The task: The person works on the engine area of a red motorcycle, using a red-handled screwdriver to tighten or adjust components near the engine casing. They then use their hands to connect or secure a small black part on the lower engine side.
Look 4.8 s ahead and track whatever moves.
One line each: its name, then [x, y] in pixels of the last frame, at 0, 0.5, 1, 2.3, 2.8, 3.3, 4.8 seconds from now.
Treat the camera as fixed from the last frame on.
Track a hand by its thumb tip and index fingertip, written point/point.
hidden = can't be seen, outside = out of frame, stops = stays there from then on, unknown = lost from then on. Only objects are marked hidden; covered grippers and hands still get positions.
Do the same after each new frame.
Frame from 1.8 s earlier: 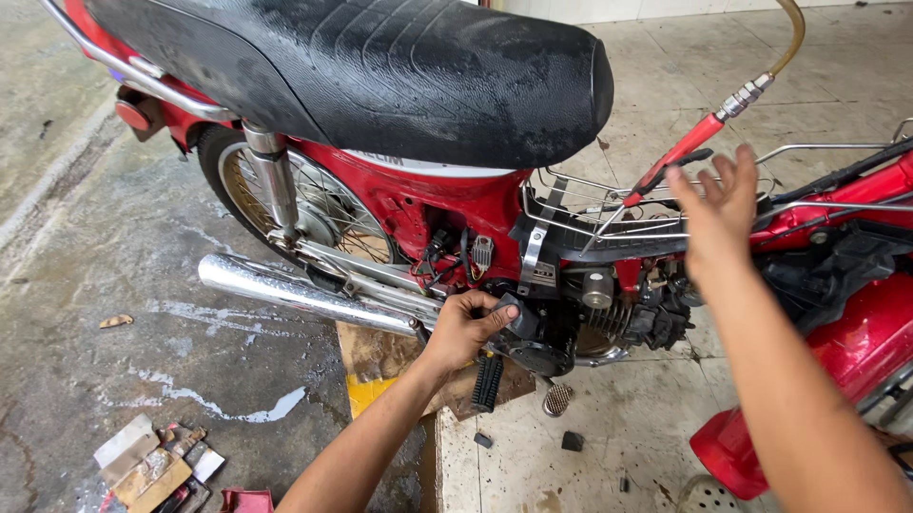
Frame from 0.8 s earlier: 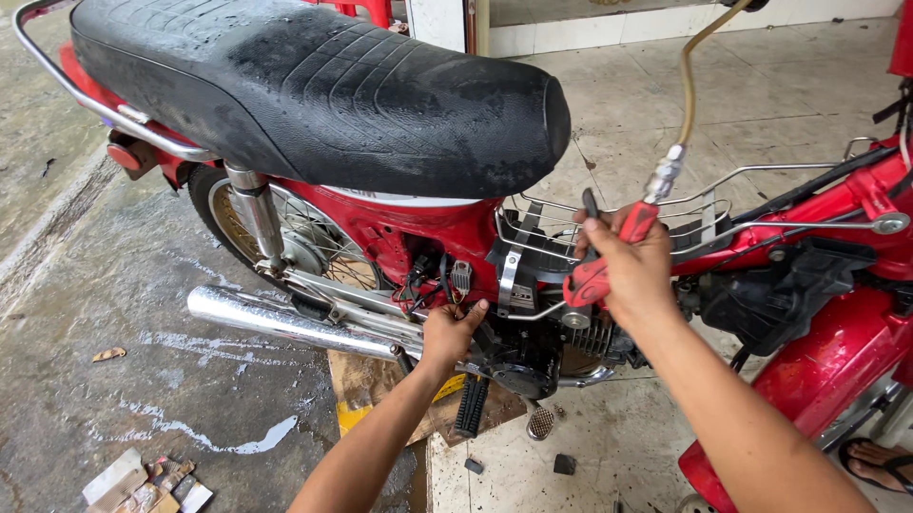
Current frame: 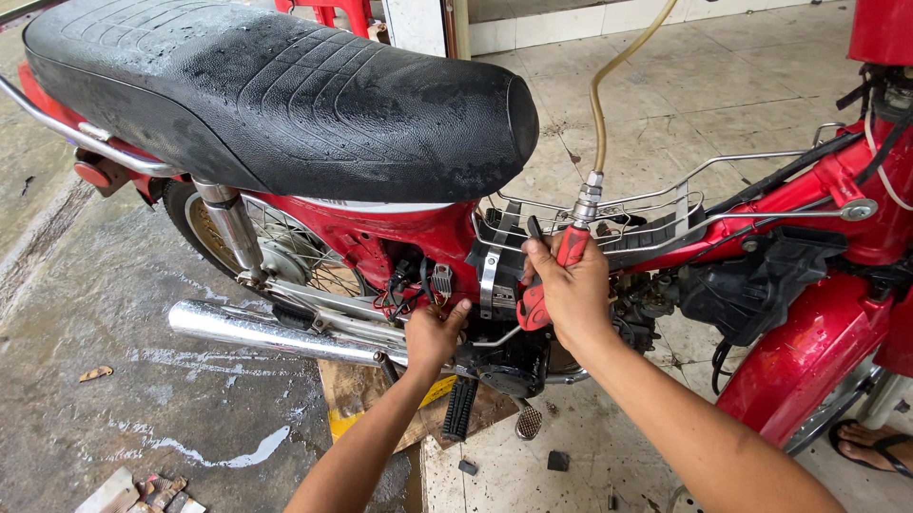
red air blow gun with hose: [556, 274] [556, 269] [551, 268] [559, 258] [548, 257] [545, 265] [556, 254]
small dark sandpaper piece: [460, 329] [459, 333] [457, 336] [442, 317] [440, 318] [454, 315] [436, 311]
left hand: [475, 303]/[459, 332] [484, 342]/[461, 338] [468, 316]/[447, 338] [448, 331]/[450, 318] [455, 341]/[445, 329] [456, 324]/[461, 310] [438, 309]/[439, 322]
right hand: [532, 240]/[547, 258] [538, 234]/[546, 252] [530, 234]/[542, 252] [535, 220]/[553, 240] [525, 223]/[541, 241] [524, 230]/[538, 250] [537, 213]/[548, 235]

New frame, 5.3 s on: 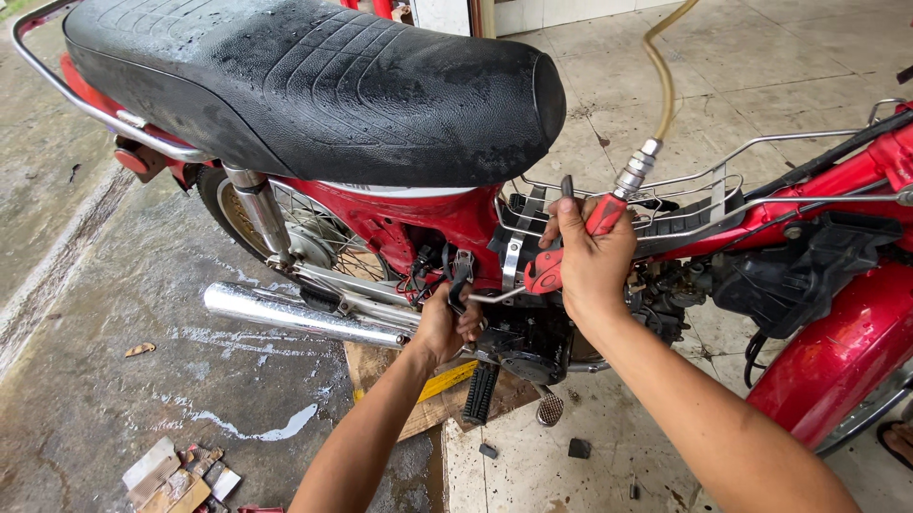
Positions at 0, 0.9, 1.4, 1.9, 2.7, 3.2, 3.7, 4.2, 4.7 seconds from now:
red air blow gun with hose: [581, 239] [589, 236] [593, 235] [583, 238] [580, 169] [580, 169] [580, 169] [580, 169] hidden
small dark sandpaper piece: [459, 282] [469, 278] [469, 281] [473, 281] [481, 282] [511, 295] [528, 308] [511, 338] [503, 415]
small cylindrical metal part: hidden [476, 324] [477, 322] hidden hidden hidden [477, 340] [476, 330] [464, 407]
left hand: [459, 288]/[462, 296] [463, 278]/[477, 291] [466, 281]/[480, 291] [470, 285]/[483, 291] [473, 282]/[490, 282] [497, 298]/[512, 305] [493, 314]/[495, 308] [476, 350]/[485, 335] [484, 418]/[473, 399]
right hand: [566, 197]/[572, 220] [574, 193]/[579, 209] [583, 194]/[586, 211] [569, 198]/[574, 213] [553, 253]/[553, 239] [517, 293]/[518, 283] [530, 297]/[524, 284] [510, 339]/[511, 322] [506, 401]/[503, 401]

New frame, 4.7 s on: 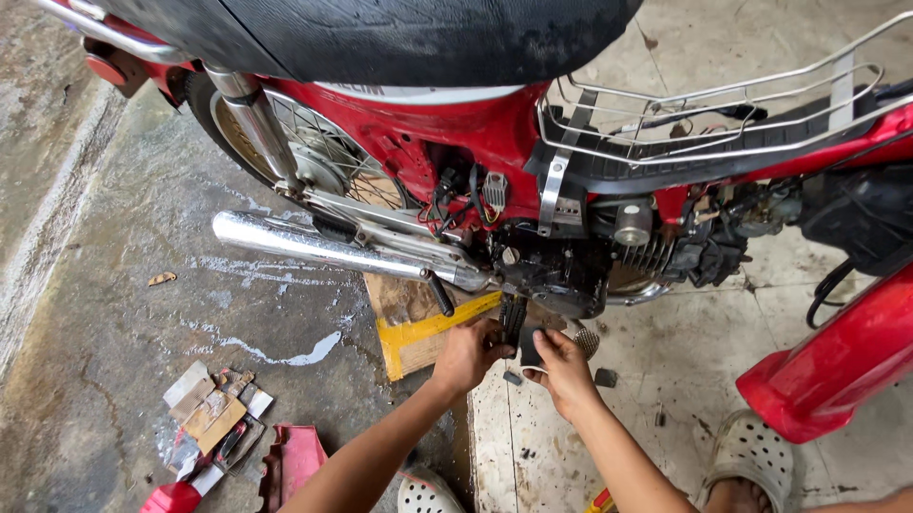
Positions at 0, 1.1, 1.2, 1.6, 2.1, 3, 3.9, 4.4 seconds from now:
small dark sandpaper piece: [532, 349] [556, 331] [544, 335] [519, 331] [521, 330] [526, 329] [518, 328] [518, 328]
small cylindrical metal part: [492, 342] [510, 324] [508, 329] stops
left hand: [513, 353]/[501, 334] [518, 331]/[507, 325] [514, 336]/[503, 325] stops
right hand: [536, 336]/[531, 335] [552, 332]/[553, 323] [542, 336]/[543, 329] [519, 332]/[522, 324] [518, 333]/[520, 328] [525, 324]/[525, 326] [510, 323]/[520, 328] [511, 324]/[524, 327]

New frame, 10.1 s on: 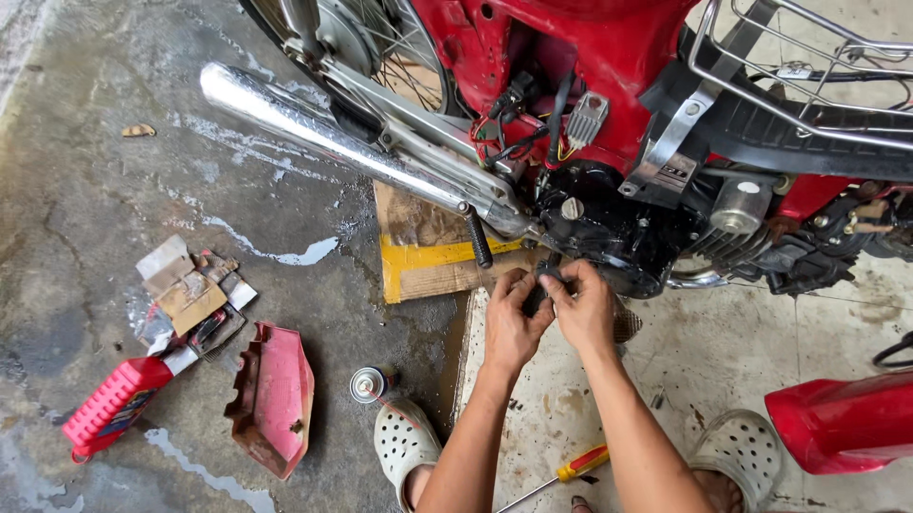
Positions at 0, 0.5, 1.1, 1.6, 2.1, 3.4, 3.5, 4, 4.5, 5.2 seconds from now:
right hand: [547, 276]/[559, 276] [546, 277]/[560, 275] [542, 281]/[556, 278] [544, 277]/[555, 276] [540, 272]/[556, 272] [568, 279]/[567, 272] [561, 280]/[564, 273] [540, 282]/[551, 281] [551, 274]/[559, 275] [550, 272]/[558, 274]

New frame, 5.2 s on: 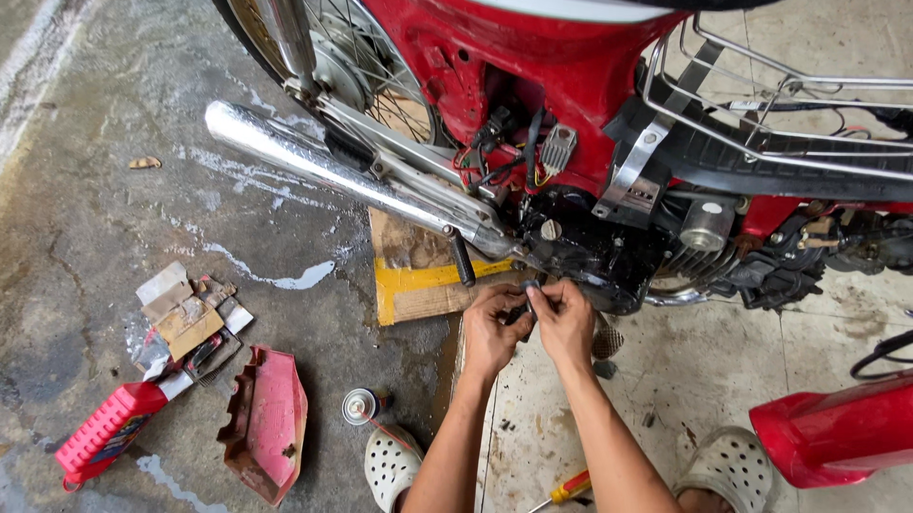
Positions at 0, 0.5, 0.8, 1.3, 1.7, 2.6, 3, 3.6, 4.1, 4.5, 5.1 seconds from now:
small dark sandpaper piece: [532, 295] [535, 299] [555, 314] [536, 307] stops
right hand: [534, 291]/[543, 294] [534, 300]/[544, 303] [552, 309]/[556, 304] [536, 303]/[542, 304] [535, 299]/[542, 303] [536, 293]/[542, 297] [534, 292]/[539, 297] [534, 296]/[539, 300] [533, 294]/[538, 297] [535, 292]/[541, 296] [538, 288]/[542, 291]

